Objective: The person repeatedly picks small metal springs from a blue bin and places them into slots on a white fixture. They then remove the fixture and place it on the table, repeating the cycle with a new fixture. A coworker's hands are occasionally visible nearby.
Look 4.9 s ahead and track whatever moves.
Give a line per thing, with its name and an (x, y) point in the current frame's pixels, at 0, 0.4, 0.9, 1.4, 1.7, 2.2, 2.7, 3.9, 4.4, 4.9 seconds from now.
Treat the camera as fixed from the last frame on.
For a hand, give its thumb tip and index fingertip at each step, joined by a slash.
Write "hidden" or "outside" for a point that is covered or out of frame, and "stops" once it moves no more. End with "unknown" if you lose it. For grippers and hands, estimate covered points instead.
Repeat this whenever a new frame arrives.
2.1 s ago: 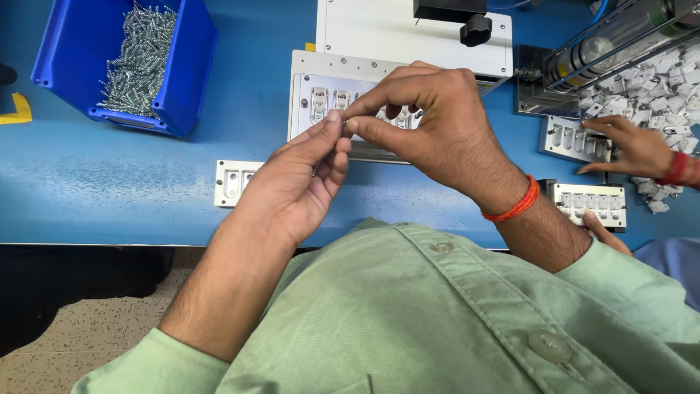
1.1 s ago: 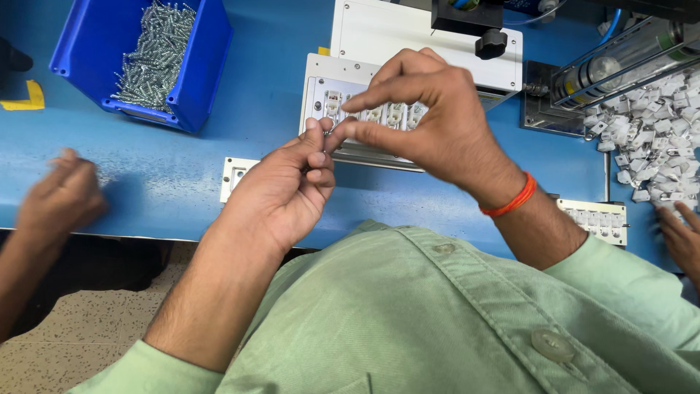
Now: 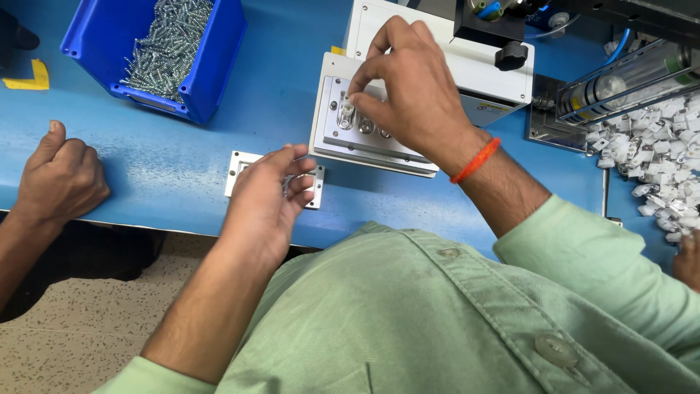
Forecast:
five-slot metal fixture: (383, 120) (380, 114) (110, 39) outside stops
five-slot metal fixture: (273, 182) (273, 182) (273, 182) (273, 182) (269, 181) (469, 162) (579, 162) stops
five-slot metal fixture: (589, 230) (589, 230) (589, 230) (589, 230) (589, 230) (589, 230) (580, 227) (384, 120) (399, 106) (399, 106)
left hand: (289, 149)/(304, 150) (257, 199)/(261, 213) (207, 327)/(213, 332) (208, 360)/(218, 364) (185, 319)/(195, 322) (212, 291)/(219, 298) (236, 290)/(244, 293) (233, 301)/(239, 308) (242, 295)/(246, 303) (243, 293)/(249, 298)
right hand: (355, 102)/(357, 93) (377, 155)/(378, 78) (173, 65)/(181, 1) unknown

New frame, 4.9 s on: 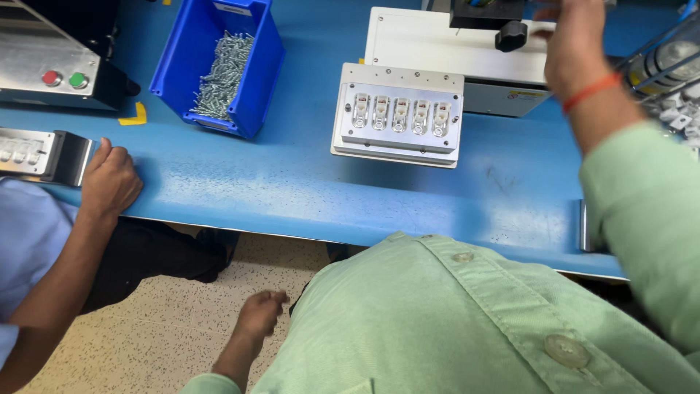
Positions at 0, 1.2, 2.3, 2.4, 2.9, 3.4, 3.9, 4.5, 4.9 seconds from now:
handful of small metal springs: hidden hidden (246, 49) (264, 51) (405, 112) (443, 106) (460, 94) (378, 126) (409, 106)
left hand: (282, 294)/(288, 298) (236, 88)/(227, 78) (256, 48)/(253, 53) (283, 56)/(280, 61) (424, 120)/(417, 116) (444, 112)/(452, 120) (449, 101)/(455, 112) (380, 102)/(401, 91) (409, 89)/(421, 47)

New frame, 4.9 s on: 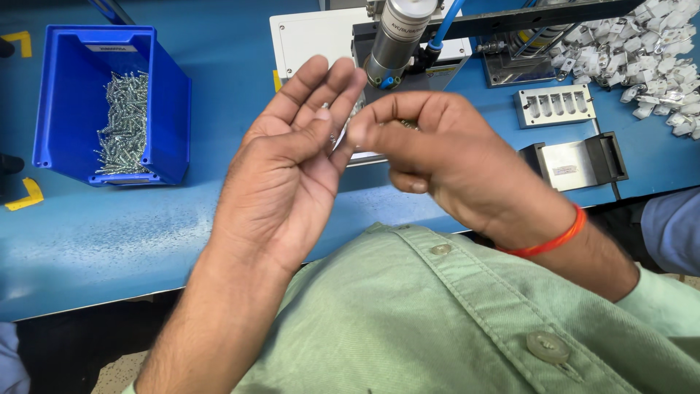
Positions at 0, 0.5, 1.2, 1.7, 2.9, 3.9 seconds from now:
handful of small metal springs: (331, 129) (342, 108) (346, 130) hidden (352, 121) (402, 131)
left hand: (325, 114)/(326, 62) (355, 114)/(339, 59) (327, 114)/(351, 116) (60, 66)/(97, 88) (339, 99)/(367, 98) (391, 129)/(399, 122)
right hand: (365, 129)/(364, 133) (370, 134)/(373, 126) (375, 138)/(376, 138) (407, 130)/(393, 141) (384, 118)/(383, 68) (413, 129)/(417, 114)

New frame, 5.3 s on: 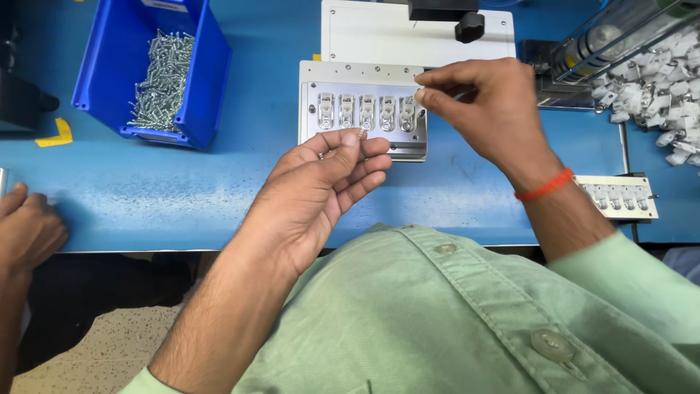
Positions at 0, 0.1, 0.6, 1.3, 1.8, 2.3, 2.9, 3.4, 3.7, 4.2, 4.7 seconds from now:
handful of small metal springs: (355, 138) (349, 142) (354, 147) (329, 133) (339, 141) (358, 148) (342, 123) (330, 128) (345, 130) (302, 165) (326, 131)
left hand: (354, 135)/(368, 138) (361, 133)/(371, 139) (388, 131)/(393, 144) (358, 113)/(369, 116) (359, 141)/(372, 133) (377, 149)/(390, 144) (346, 128)/(361, 123) (330, 137)/(343, 134) (347, 135)/(360, 139) (312, 140)/(321, 140) (326, 137)/(327, 110)
right hand: (414, 96)/(416, 81) (409, 109)/(408, 93) (407, 137)/(399, 128) (414, 95)/(418, 92) (386, 107)/(384, 85) (385, 147)/(381, 130) (387, 98)/(390, 92) (378, 105)/(379, 98) (364, 124)/(358, 103) (365, 101)/(365, 91) (342, 134)/(335, 119)

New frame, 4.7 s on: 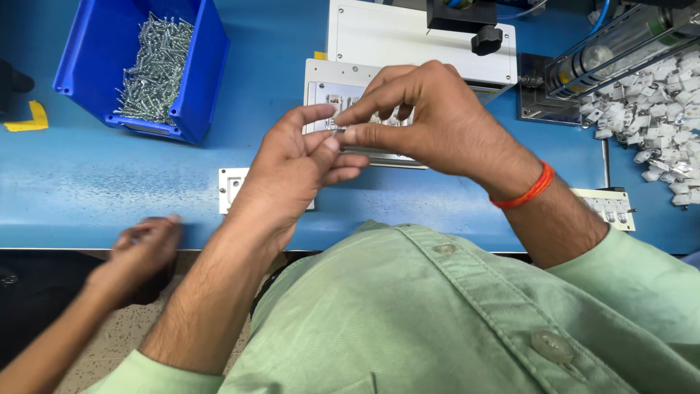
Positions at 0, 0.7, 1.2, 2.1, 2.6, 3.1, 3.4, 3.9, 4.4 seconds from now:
five-slot metal fixture: (262, 190) (262, 190) (262, 190) (262, 190) (262, 190) (262, 190) (261, 192) (458, 152) (560, 145)
five-slot metal fixture: (374, 115) (374, 115) (374, 115) (376, 111) (177, 46) (103, 55) stops
five-slot metal fixture: (600, 209) (600, 209) (600, 209) (600, 209) (600, 209) (600, 209) (600, 209) (600, 209) (582, 212)
handful of small metal springs: (337, 131) (350, 100) (338, 105) hidden hidden hidden hidden hidden hidden
left hand: (335, 137)/(336, 110) (284, 153)/(268, 134) (255, 214)/(254, 199) (225, 295)/(231, 292) (224, 367)/(233, 361) (220, 374)/(227, 369) (203, 359)/(211, 354) (208, 314)/(216, 313) (230, 298)/(235, 299)
right hand: (355, 135)/(348, 120) (353, 99)/(355, 93) (347, 100)/(346, 92) (375, 159)/(365, 80) (184, 80)/(189, 25) (83, 94)/(46, 12) (266, 225)/(233, 196) (478, 180)/(453, 151) (580, 239)/(575, 187)

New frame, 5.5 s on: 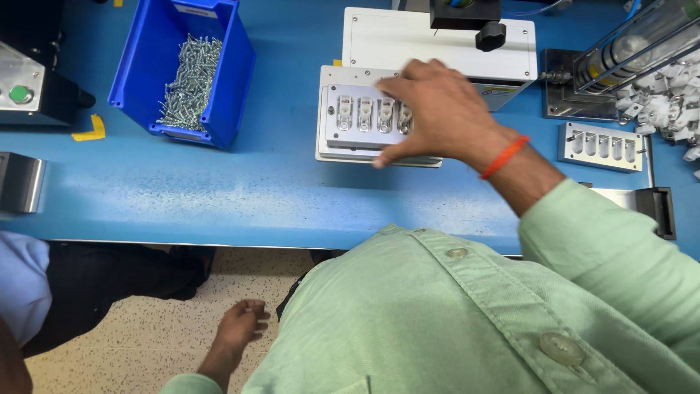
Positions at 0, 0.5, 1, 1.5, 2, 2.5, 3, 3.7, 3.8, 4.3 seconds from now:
left hand: (259, 304)/(265, 305) (268, 298)/(273, 298) (272, 284)/(269, 292) (199, 79)/(197, 61) (179, 52)/(182, 50) (175, 60)/(180, 52) (181, 57)/(186, 59) (173, 57)/(178, 65) (172, 57)/(176, 68) (182, 59)/(187, 62)

